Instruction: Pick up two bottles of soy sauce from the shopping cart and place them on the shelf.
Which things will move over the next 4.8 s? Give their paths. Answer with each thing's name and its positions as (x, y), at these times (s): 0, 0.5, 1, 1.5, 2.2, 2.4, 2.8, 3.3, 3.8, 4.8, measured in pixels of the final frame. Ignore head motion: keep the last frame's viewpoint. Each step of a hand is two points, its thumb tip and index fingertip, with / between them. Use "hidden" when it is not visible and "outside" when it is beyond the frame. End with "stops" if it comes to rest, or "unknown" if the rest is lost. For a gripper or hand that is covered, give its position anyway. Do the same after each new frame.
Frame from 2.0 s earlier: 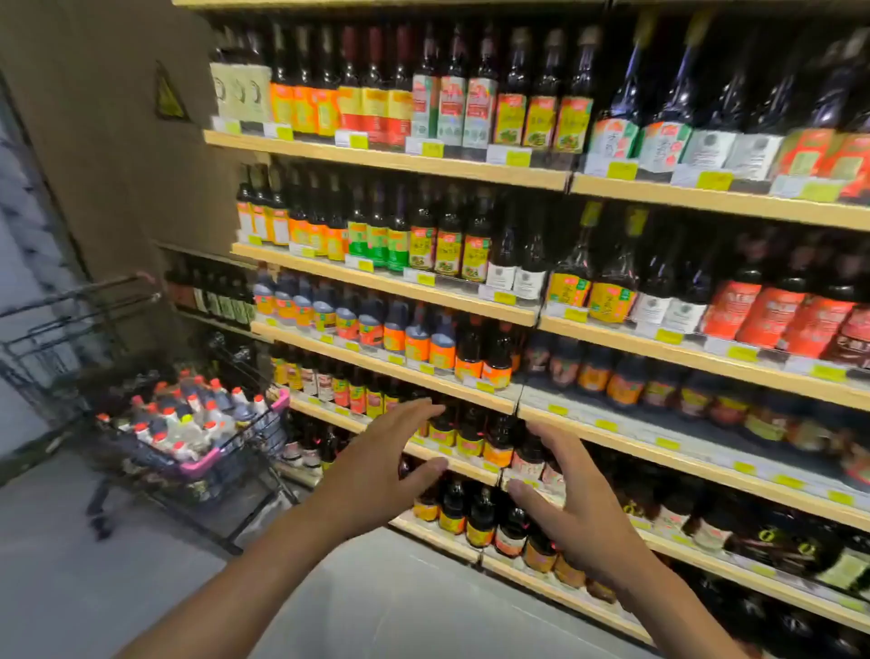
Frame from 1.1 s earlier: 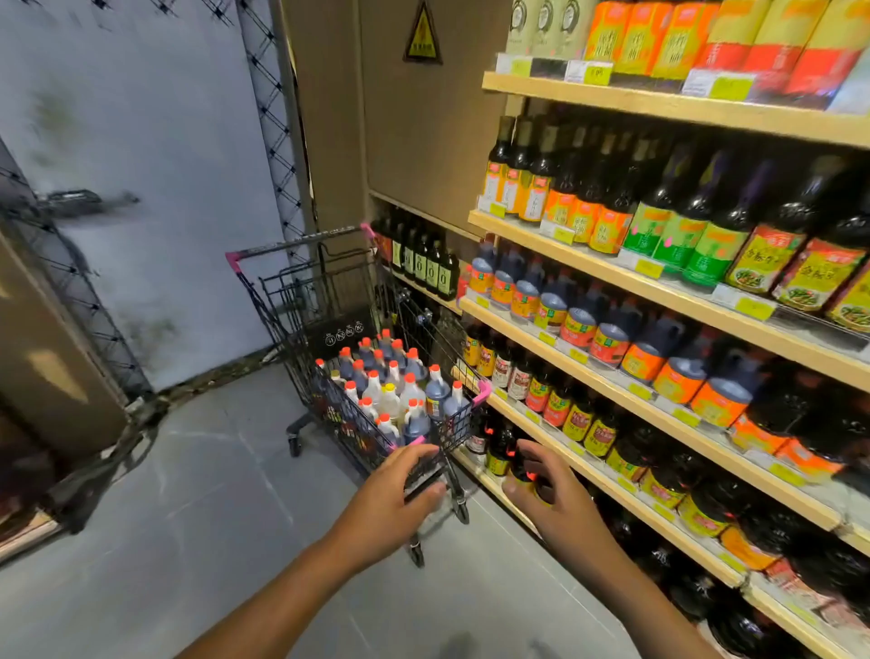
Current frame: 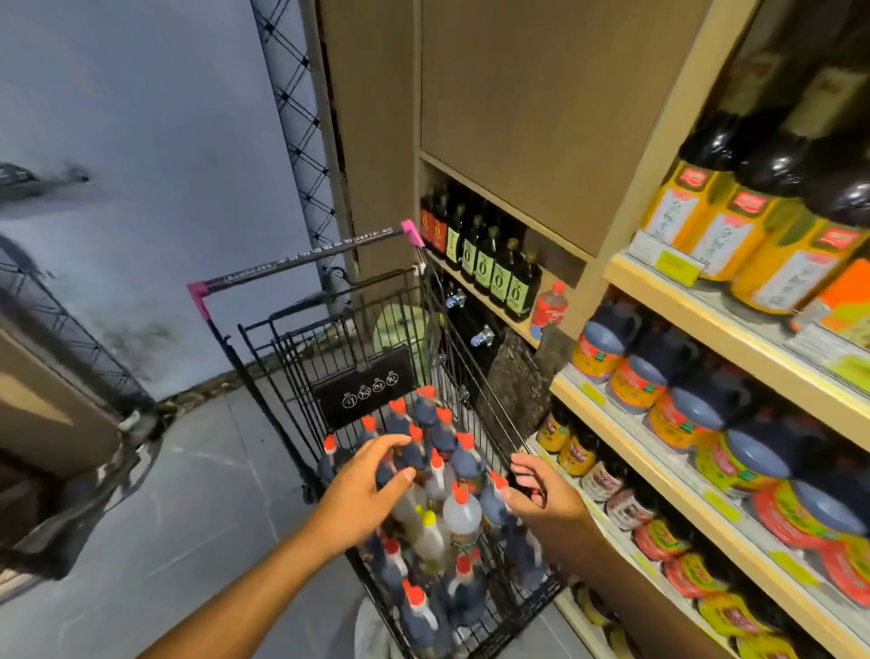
soy sauce jug with maroon label: (427, 408) (427, 408) (420, 401) (424, 393) (401, 324) (394, 325) (361, 348) (339, 375) (339, 380) (357, 355)
soy sauce jug with orange label: (398, 419) (398, 419) (398, 419) (398, 419) (398, 419) (398, 419) (398, 419) (396, 416) (397, 419) (427, 341)
left hand: (411, 472)/(411, 443) (402, 382)/(401, 375) (392, 391)/(392, 377) (387, 388)/(388, 373) (378, 298)/(397, 318) (380, 306)/(403, 323) (365, 343)/(362, 342) (345, 376)/(337, 365) (344, 380)/(337, 369) (365, 342)/(364, 348)
right hand: (502, 494)/(506, 470) (442, 396)/(441, 392) (423, 393)/(427, 394) (427, 386)/(429, 386) (412, 275)/(411, 278) (404, 269)/(400, 278) (407, 304)/(401, 310) (401, 412)/(406, 410) (398, 404)/(402, 408) (435, 285)/(434, 292)

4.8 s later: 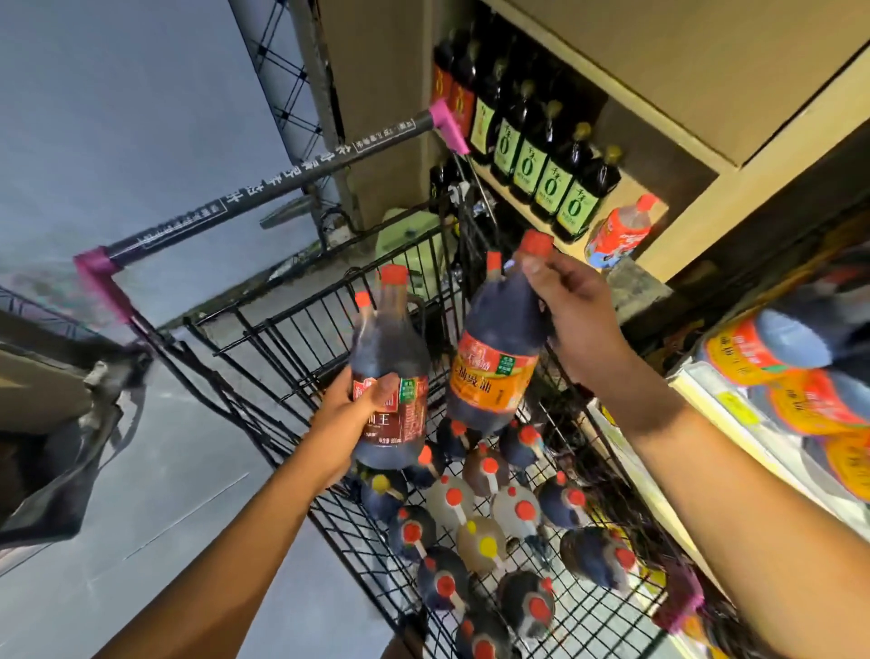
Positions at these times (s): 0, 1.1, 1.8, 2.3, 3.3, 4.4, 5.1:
soy sauce jug with maroon label: (389, 380) (557, 507) outside outside hidden hidden hidden
soy sauce jug with orange label: (498, 347) (770, 608) outside hidden hidden hidden hidden
left hand: (407, 378)/(396, 361) (591, 538)/(562, 469) outside unknown
right hand: (524, 263)/(514, 266) outside/(841, 507) unknown

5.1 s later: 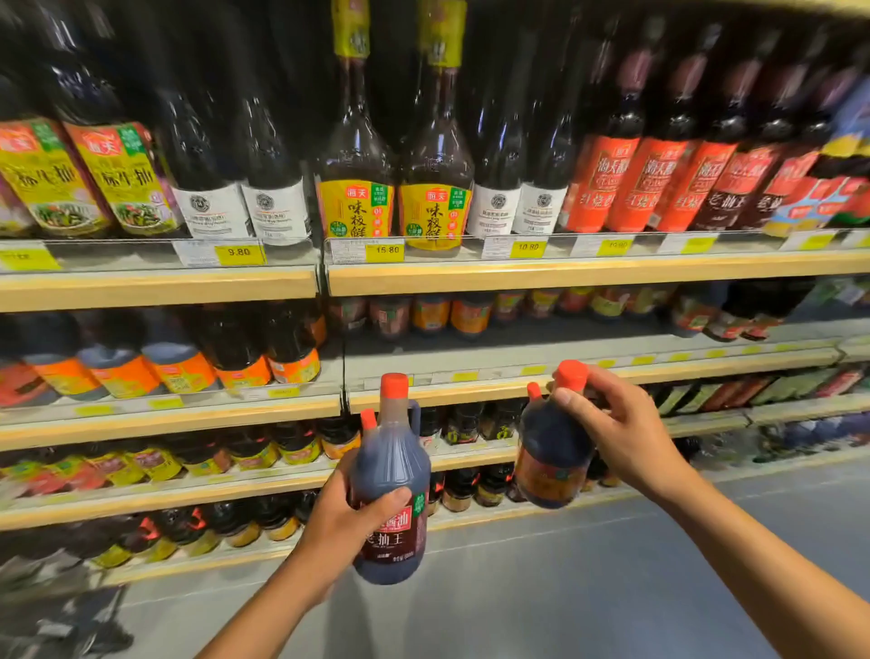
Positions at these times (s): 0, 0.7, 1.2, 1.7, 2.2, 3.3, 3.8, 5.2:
soy sauce jug with maroon label: (390, 489) (407, 442) (396, 438) (388, 432) (386, 414) (360, 338) (354, 332) (295, 379)
soy sauce jug with orange label: (555, 443) (494, 335) (489, 333) (479, 329) (478, 329) (478, 329) (478, 329) hidden
left hand: (414, 501)/(383, 446) (415, 466)/(394, 422) (406, 460)/(383, 419) (399, 448)/(381, 411) (393, 409)/(383, 392) (369, 358)/(344, 332) (330, 373)/(332, 334) outside
right hand: (558, 392)/(551, 384) (513, 321)/(512, 314) (499, 297)/(497, 291) (479, 294)/(477, 296) (422, 415)/(417, 397) (358, 368)/(374, 342) (346, 367)/(364, 345) (173, 491)/(120, 396)

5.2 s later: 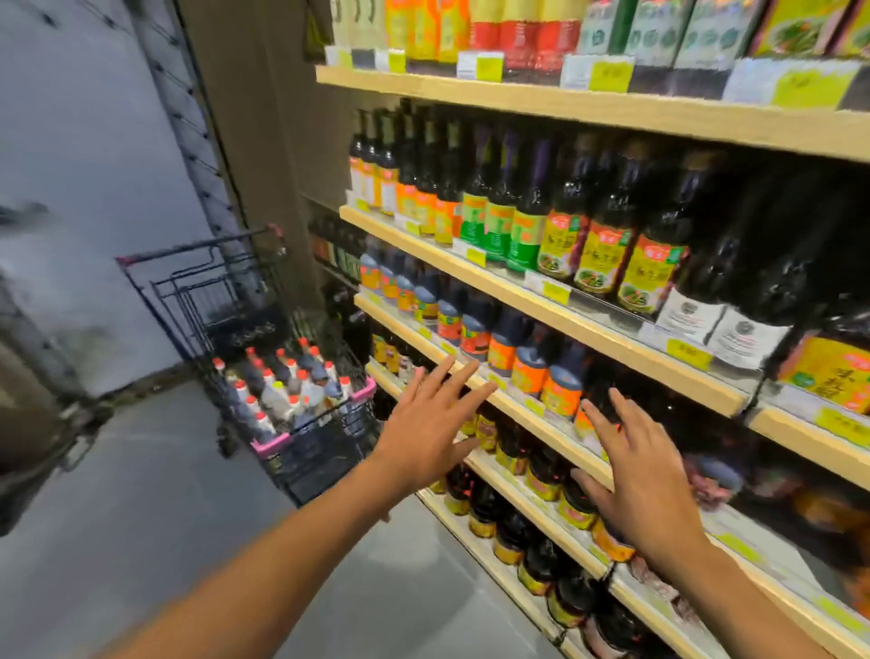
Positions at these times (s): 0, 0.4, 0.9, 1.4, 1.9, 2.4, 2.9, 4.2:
soy sauce jug with maroon label: hidden hidden (309, 358) (309, 358) (309, 358) (309, 358) (309, 356) (258, 302)
left hand: (481, 438)/(491, 379) (261, 403)/(260, 350) (186, 345)/(179, 303) (209, 298)/(209, 273) (238, 299)/(244, 285) (247, 323)/(264, 314) (251, 326)/(266, 317) (240, 265)/(267, 291)
right hand: (573, 477)/(589, 405) (375, 396)/(388, 342) (276, 335)/(290, 294) (279, 291)/(289, 268) (288, 301)/(299, 308) (295, 325)/(302, 328) (302, 339)/(305, 342) (273, 266)/(274, 268)

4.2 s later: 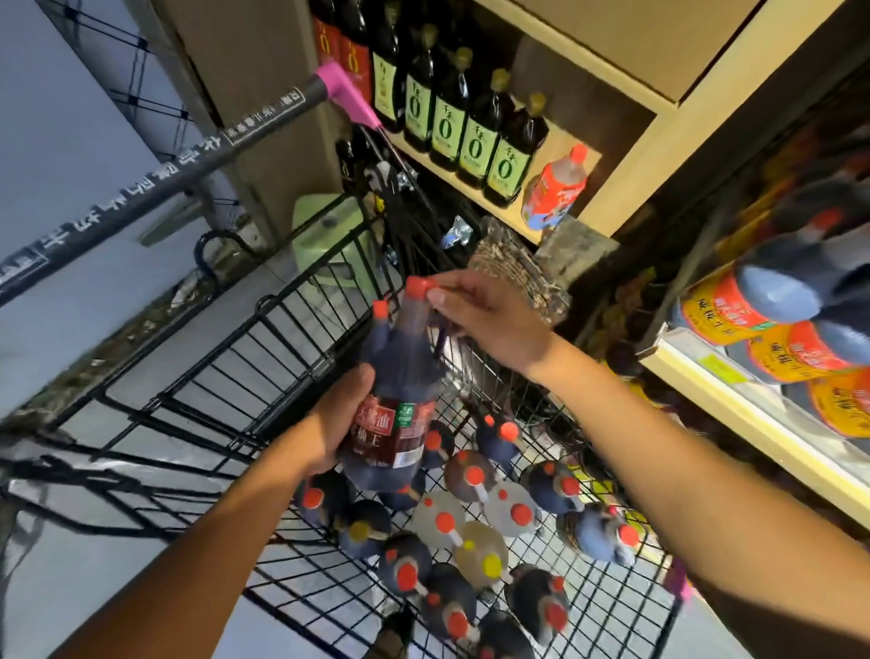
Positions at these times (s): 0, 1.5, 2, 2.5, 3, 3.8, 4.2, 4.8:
soy sauce jug with maroon label: (394, 397) (333, 429) (387, 399) (565, 456) outside hidden hidden hidden
soy sauce jug with orange label: (435, 444) (424, 409) (519, 377) (754, 517) outside hidden hidden hidden
left hand: (382, 382)/(423, 375) (343, 424)/(343, 395) (404, 404)/(397, 359) (689, 525)/(597, 428) outside unknown
right hand: (435, 299)/(428, 298) (437, 404)/(441, 396) (578, 285)/(570, 302) outside outside unknown

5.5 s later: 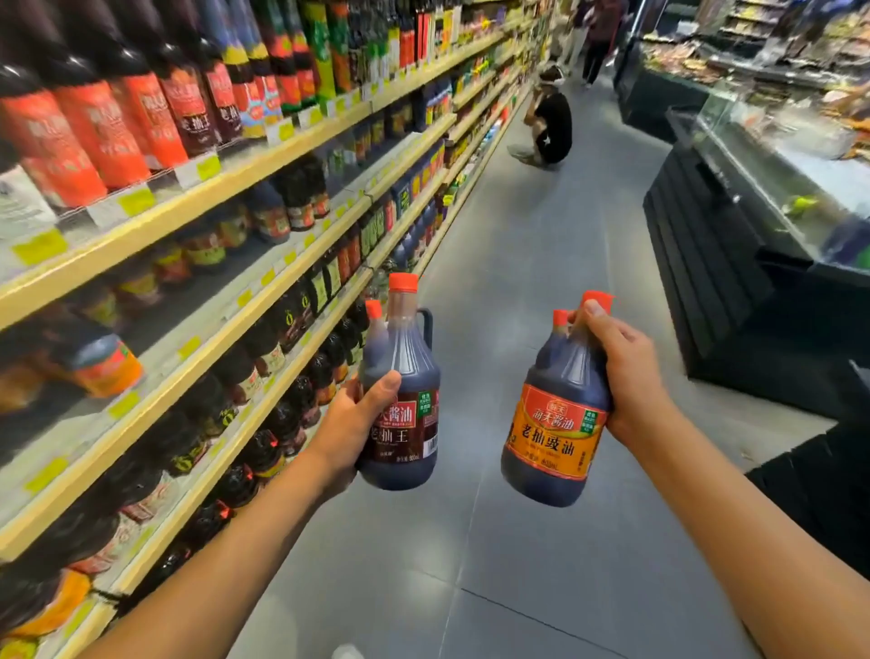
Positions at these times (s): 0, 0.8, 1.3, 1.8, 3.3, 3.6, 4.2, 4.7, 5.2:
soy sauce jug with maroon label: (400, 394) (187, 396) (147, 475) (101, 508) (49, 573) (49, 556) (58, 539) (55, 532) (44, 513)
soy sauce jug with orange label: (560, 410) (308, 316) (250, 352) (185, 374) (16, 406) (10, 412) (12, 401) (16, 396) (16, 380)
left hand: (409, 380)/(397, 363) (180, 369)/(173, 378) (130, 446)/(114, 462) (105, 480)/(76, 505) (49, 556)/(29, 570) (51, 538)/(29, 552) (66, 527)/(43, 532) (60, 517)/(38, 525) (40, 506)/(23, 505)
right hand: (587, 305)/(566, 322) (273, 236)/(278, 261) (185, 278)/(200, 306) (122, 336)/(117, 344) outside outside (5, 442)/(49, 393) (37, 430)/(49, 373) (34, 430)/(10, 436)

